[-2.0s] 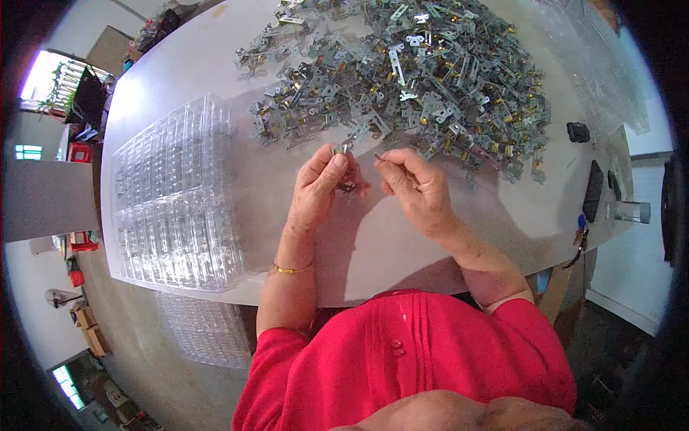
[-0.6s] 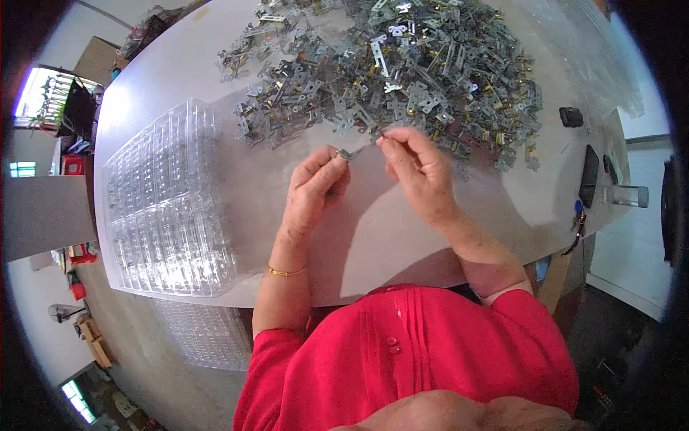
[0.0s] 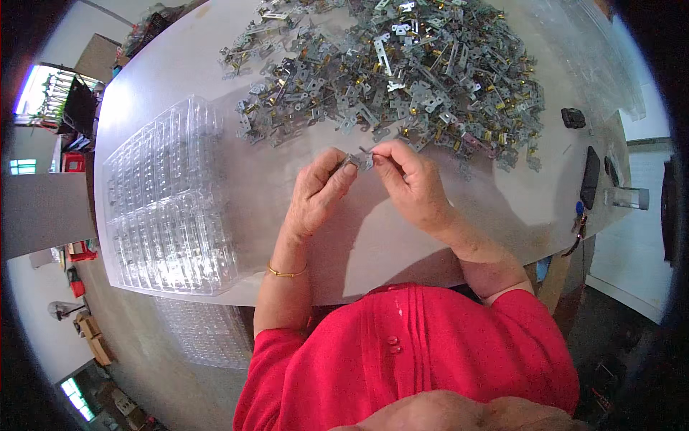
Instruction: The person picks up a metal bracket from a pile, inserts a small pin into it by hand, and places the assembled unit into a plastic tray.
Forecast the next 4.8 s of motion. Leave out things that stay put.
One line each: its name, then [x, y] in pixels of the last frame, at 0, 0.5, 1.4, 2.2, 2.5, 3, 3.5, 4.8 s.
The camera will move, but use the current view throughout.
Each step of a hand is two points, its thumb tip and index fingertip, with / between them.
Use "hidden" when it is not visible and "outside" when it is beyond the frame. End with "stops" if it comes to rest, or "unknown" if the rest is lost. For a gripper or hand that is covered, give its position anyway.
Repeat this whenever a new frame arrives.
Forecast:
small thin metal pin: [365, 151] [374, 147] [374, 141] [367, 153] [373, 157] [390, 129] hidden [317, 263]
grey metal bracket: [356, 162] [369, 178] [360, 148] [358, 149] [361, 149] [381, 145] [314, 174] [122, 178]
left hand: [350, 167]/[346, 177] [371, 185]/[362, 181] [356, 166]/[360, 158] [356, 168]/[350, 149] [357, 160]/[349, 143] [380, 161]/[378, 154] [309, 200]/[299, 193] [123, 185]/[122, 189]
right hand: [377, 159]/[377, 154] [379, 157]/[376, 146] [384, 153]/[382, 146] [378, 161]/[378, 156] [385, 159]/[382, 153] [406, 128]/[395, 129] [384, 145]/[375, 148] [330, 263]/[328, 259]

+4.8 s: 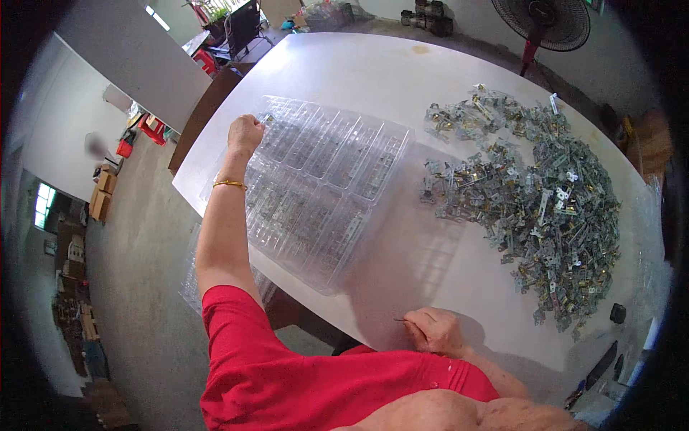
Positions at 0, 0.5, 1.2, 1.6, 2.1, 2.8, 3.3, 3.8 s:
small thin metal pin: [399, 319] [389, 323] [381, 328] [384, 328] [382, 327] [444, 294] [474, 267] [473, 267]
grey metal bracket: hidden hidden hidden hidden hidden [480, 210] [479, 249] [477, 250]
left hand: [262, 125]/[257, 127] [287, 120]/[279, 117] [479, 218]/[475, 212] [472, 163]/[468, 157] [493, 152]/[478, 143] [474, 185]/[474, 190] [479, 221]/[479, 223] [476, 233]/[483, 248]
right hand: [408, 325]/[410, 321] [404, 330]/[405, 324] [397, 337]/[397, 333] [398, 338]/[400, 334] [394, 334]/[394, 330] [443, 309]/[442, 303] [477, 276]/[471, 271] [478, 279]/[469, 273]

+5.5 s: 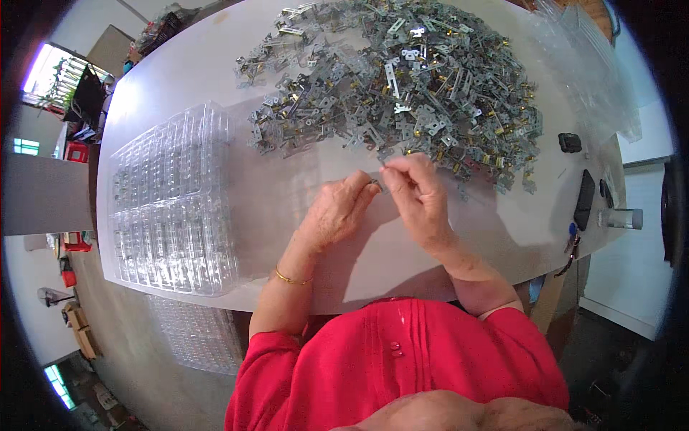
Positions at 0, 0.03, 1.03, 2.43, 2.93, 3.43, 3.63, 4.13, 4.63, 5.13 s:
small thin metal pin: [382, 164] [385, 163] [381, 170] [396, 154] [383, 166] [374, 171] [373, 173] [370, 169] [388, 160] [375, 167]
grey metal bracket: [376, 183] [377, 180] [371, 172] [370, 164] [349, 157] [358, 172] [359, 171] [366, 177] [363, 165] [356, 169]
left hand: [368, 183]/[361, 189] [370, 183]/[363, 191] [360, 175]/[356, 187] [347, 163]/[368, 157] [336, 159]/[350, 159] [357, 173]/[362, 185] [358, 173]/[361, 188] [369, 184]/[362, 182] [354, 170]/[356, 188] [352, 170]/[357, 187]
right hand: [389, 174]/[390, 167] [393, 171]/[394, 164] [386, 178]/[384, 175] [405, 163]/[399, 159] [385, 176]/[383, 176] [381, 183]/[380, 181] [381, 184]/[381, 182] [381, 183]/[383, 173] [394, 171]/[393, 169] [384, 179]/[384, 175]

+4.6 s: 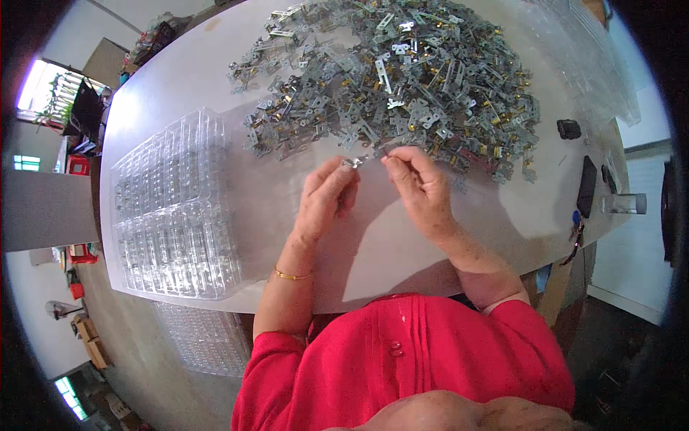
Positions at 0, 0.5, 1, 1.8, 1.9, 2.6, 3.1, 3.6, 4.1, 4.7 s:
small thin metal pin: [382, 156] [370, 164] [371, 166] [367, 174] [378, 165] [389, 149] [373, 167] [368, 181] [385, 154] [404, 136]
grey metal bracket: [357, 163] [351, 167] [363, 174] [377, 194] [372, 182] [378, 178] [364, 160] [365, 172] [371, 158] [394, 160]
left hand: [348, 168]/[352, 186] [346, 168]/[352, 185] [356, 179]/[353, 188] [375, 198]/[370, 193] [371, 193]/[364, 191] [374, 198]/[380, 174] [368, 186]/[357, 151] [374, 193]/[361, 155] [369, 188]/[368, 160] [388, 182]/[378, 170]
right hand: [389, 167]/[388, 165] [379, 175]/[379, 172] [381, 176]/[380, 172] [376, 181]/[375, 172] [382, 175]/[380, 167] [397, 158]/[395, 153] [385, 176]/[383, 166] [385, 186]/[385, 179] [397, 162]/[394, 155] [412, 144]/[404, 141]

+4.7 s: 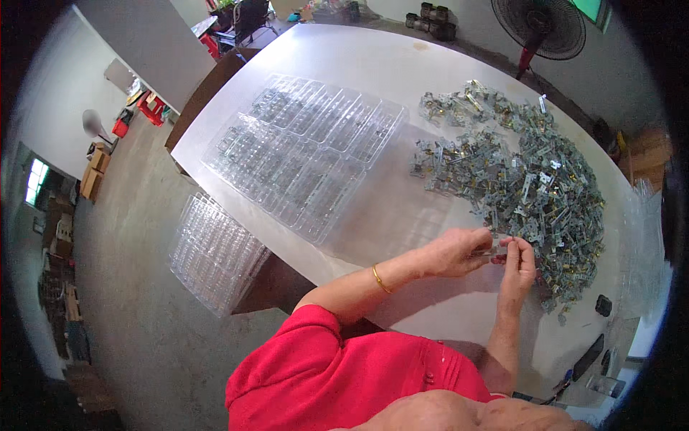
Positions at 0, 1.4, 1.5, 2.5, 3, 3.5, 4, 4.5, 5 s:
small thin metal pin: [511, 237] [454, 250] stops
grey metal bracket: [496, 248] [235, 134] [236, 134] hidden hidden hidden hidden hidden hidden
left hand: [484, 260]/[484, 247] [235, 141]/[230, 143] [236, 142]/[232, 143] [239, 147]/[235, 149] [434, 225]/[435, 222] [451, 180]/[445, 180] [449, 160]/[445, 159] stops
right hand: [513, 245]/[508, 240] [460, 256]/[459, 254] [459, 256]/[458, 254] [458, 257]/[458, 253] [460, 256]/[460, 253] [459, 256]/[459, 254] stops

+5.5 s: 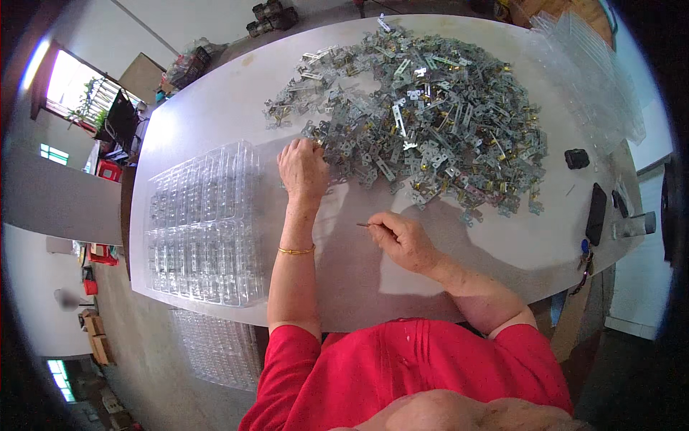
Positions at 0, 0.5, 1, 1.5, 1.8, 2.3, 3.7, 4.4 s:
small thin metal pin: [363, 224] [362, 225] [363, 226] [361, 225] [361, 225] [362, 225] [386, 197] [380, 200]
grey metal bracket: hidden hidden hidden [333, 151] [334, 150] hidden [334, 190] [347, 195]
left hand: [317, 152]/[315, 151] [318, 152]/[315, 155] [320, 154]/[316, 156] [323, 151]/[320, 152] [325, 150]/[322, 153] [324, 156]/[320, 161] [327, 190]/[324, 187] [330, 198]/[333, 192]
right hand: [374, 231]/[375, 228] [373, 232]/[373, 228] [374, 231]/[373, 228] [377, 231]/[375, 229] [374, 230]/[372, 225] [374, 232]/[374, 228] [393, 207]/[388, 209] [389, 211]/[385, 211]

